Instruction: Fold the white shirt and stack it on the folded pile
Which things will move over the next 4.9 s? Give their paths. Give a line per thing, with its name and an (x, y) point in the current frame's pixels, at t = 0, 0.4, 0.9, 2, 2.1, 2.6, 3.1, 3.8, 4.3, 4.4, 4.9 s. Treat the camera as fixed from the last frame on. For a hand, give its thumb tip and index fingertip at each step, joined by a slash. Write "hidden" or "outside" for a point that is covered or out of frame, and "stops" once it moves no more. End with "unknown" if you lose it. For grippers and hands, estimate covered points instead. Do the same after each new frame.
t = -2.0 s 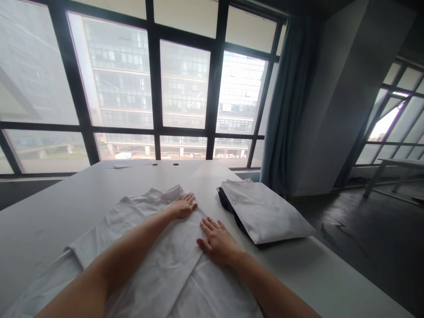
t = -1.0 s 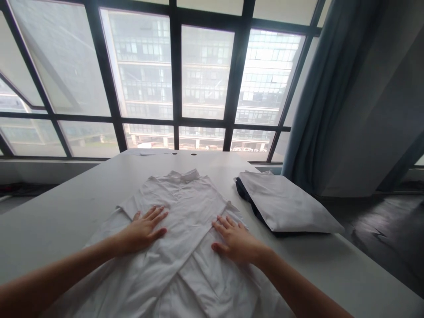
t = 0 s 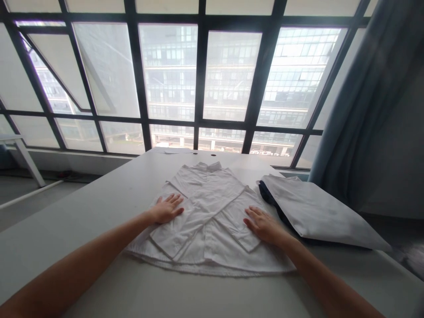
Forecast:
white collared shirt: (207, 215) (207, 209) (207, 209) (218, 213) (217, 213) (212, 216) (208, 215) (211, 219) (209, 225) (208, 224) (207, 250)
left hand: (183, 207)/(183, 199) (174, 203)/(172, 197) (155, 211)/(150, 211) (196, 223)/(196, 216) (194, 235)/(198, 220) (196, 246)/(202, 226) (198, 253)/(204, 229) (201, 238)/(199, 244) (198, 237)/(205, 229) (195, 237)/(203, 222) (194, 236)/(199, 224)
right hand: (245, 219)/(245, 211) (248, 218)/(247, 210) (249, 220)/(248, 211) (259, 223)/(266, 209) (263, 224)/(265, 209) (240, 222)/(230, 208) (212, 237)/(207, 222) (218, 254)/(216, 220) (218, 239)/(216, 224) (217, 238)/(215, 218) (217, 243)/(213, 226)

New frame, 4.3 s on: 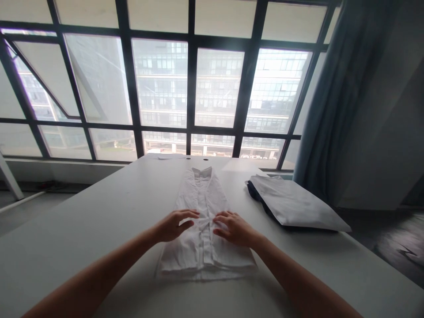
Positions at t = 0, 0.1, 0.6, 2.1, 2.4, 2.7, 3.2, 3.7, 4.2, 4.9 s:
white collared shirt: (205, 220) (204, 219) (204, 241) (211, 221) (210, 219) (208, 220) (204, 219) (203, 224) (207, 235) (209, 226)
left hand: (196, 229)/(201, 223) (193, 230)/(199, 218) (192, 230)/(196, 220) (218, 179)/(215, 177) (219, 180)/(221, 178) (228, 180)/(225, 182) (229, 194)/(224, 188) (224, 193)/(223, 186) (193, 220)/(193, 207) (205, 260)/(210, 234)
right hand: (213, 231)/(211, 220) (212, 230)/(210, 215) (212, 235)/(209, 221) (194, 247)/(189, 224) (194, 246)/(189, 222) (195, 247)/(192, 226) (194, 245)/(194, 229) (205, 238)/(203, 219) (210, 224)/(215, 212) (212, 205)/(217, 197)

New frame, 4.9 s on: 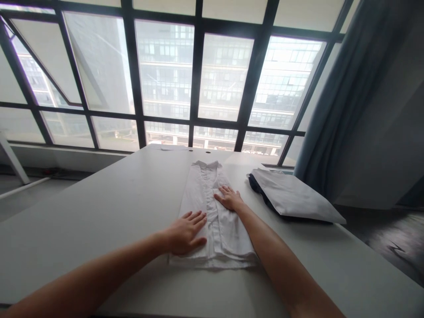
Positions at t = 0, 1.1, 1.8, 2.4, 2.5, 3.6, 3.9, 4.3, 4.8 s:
white collared shirt: (211, 214) (204, 223) (207, 228) (201, 191) (200, 203) (200, 201) (199, 203) (202, 202) (203, 214)
left hand: (207, 241)/(212, 220) (182, 208)/(186, 204) (185, 224)/(188, 224) (181, 188)/(177, 197) (182, 191)/(173, 200) (204, 218)/(206, 205) (196, 214)/(196, 203) (184, 205)/(186, 197) (204, 214)/(205, 208)
right hand: (214, 195)/(219, 187) (226, 202)/(221, 198) (233, 227)/(225, 214) (225, 191)/(226, 201) (222, 194)/(226, 202) (202, 207)/(200, 194) (201, 211)/(204, 200) (209, 210)/(212, 199) (208, 210)/(209, 206)

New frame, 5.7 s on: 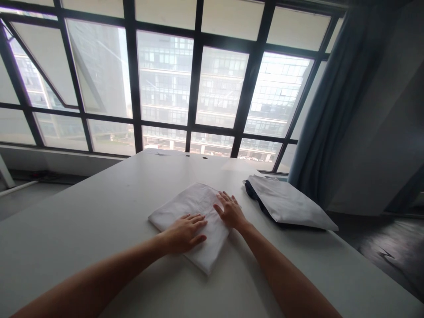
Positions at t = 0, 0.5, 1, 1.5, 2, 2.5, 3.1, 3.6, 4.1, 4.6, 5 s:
white collared shirt: (195, 222) (204, 239) (211, 251) (209, 245) (194, 216) (195, 231) (191, 227) (195, 226) (214, 199) (286, 194) (286, 198)
left hand: (207, 236)/(209, 221) (193, 226)/(196, 214) (199, 235)/(205, 221) (194, 222)/(196, 212) (183, 210)/(183, 203) (191, 221)/(179, 220) (176, 202)/(171, 193) (174, 203)/(169, 195) (174, 206)/(170, 198) (175, 207)/(171, 199) (187, 202)/(183, 197)
right hand: (215, 204)/(216, 194) (212, 217)/(222, 220) (210, 207)/(211, 201) (217, 201)/(218, 193) (206, 215)/(204, 207) (216, 209)/(222, 212) (214, 210)/(222, 212) (219, 206)/(223, 209) (231, 170)/(232, 172) (290, 167)/(295, 170) (207, 197)/(210, 191)

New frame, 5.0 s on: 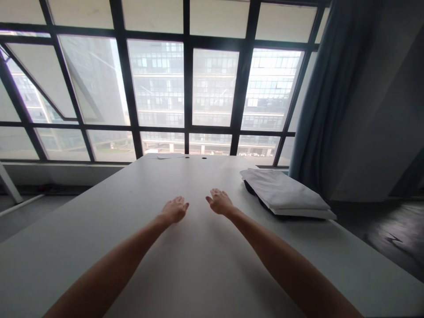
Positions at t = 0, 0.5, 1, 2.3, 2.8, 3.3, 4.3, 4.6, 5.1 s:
white collared shirt: (286, 191) (286, 191) (286, 191) (286, 191) (286, 191) (286, 191) (215, 228) (203, 219) (187, 228)
left hand: (188, 203)/(185, 199) (194, 205)/(191, 198) (195, 205)/(191, 198) (196, 207)/(194, 200) (196, 206)/(194, 203) (195, 206)/(194, 204) (194, 194)/(197, 199) (177, 198)/(177, 197) (162, 180)/(175, 191)
right hand: (207, 196)/(210, 191) (201, 203)/(206, 197) (201, 204)/(205, 197) (177, 268)/(198, 259) unknown

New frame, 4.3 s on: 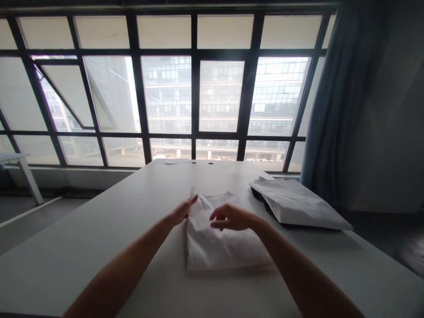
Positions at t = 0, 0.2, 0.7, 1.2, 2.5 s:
white collared shirt: (222, 234) (209, 224) (194, 232) (193, 251) (203, 206)
left hand: (200, 198)/(204, 203) (184, 202)/(184, 201) (171, 183)/(182, 195) unknown
right hand: (212, 225)/(211, 223) (237, 209)/(242, 205) (229, 203)/(229, 208) (199, 252)/(191, 232) (265, 184)/(266, 182)

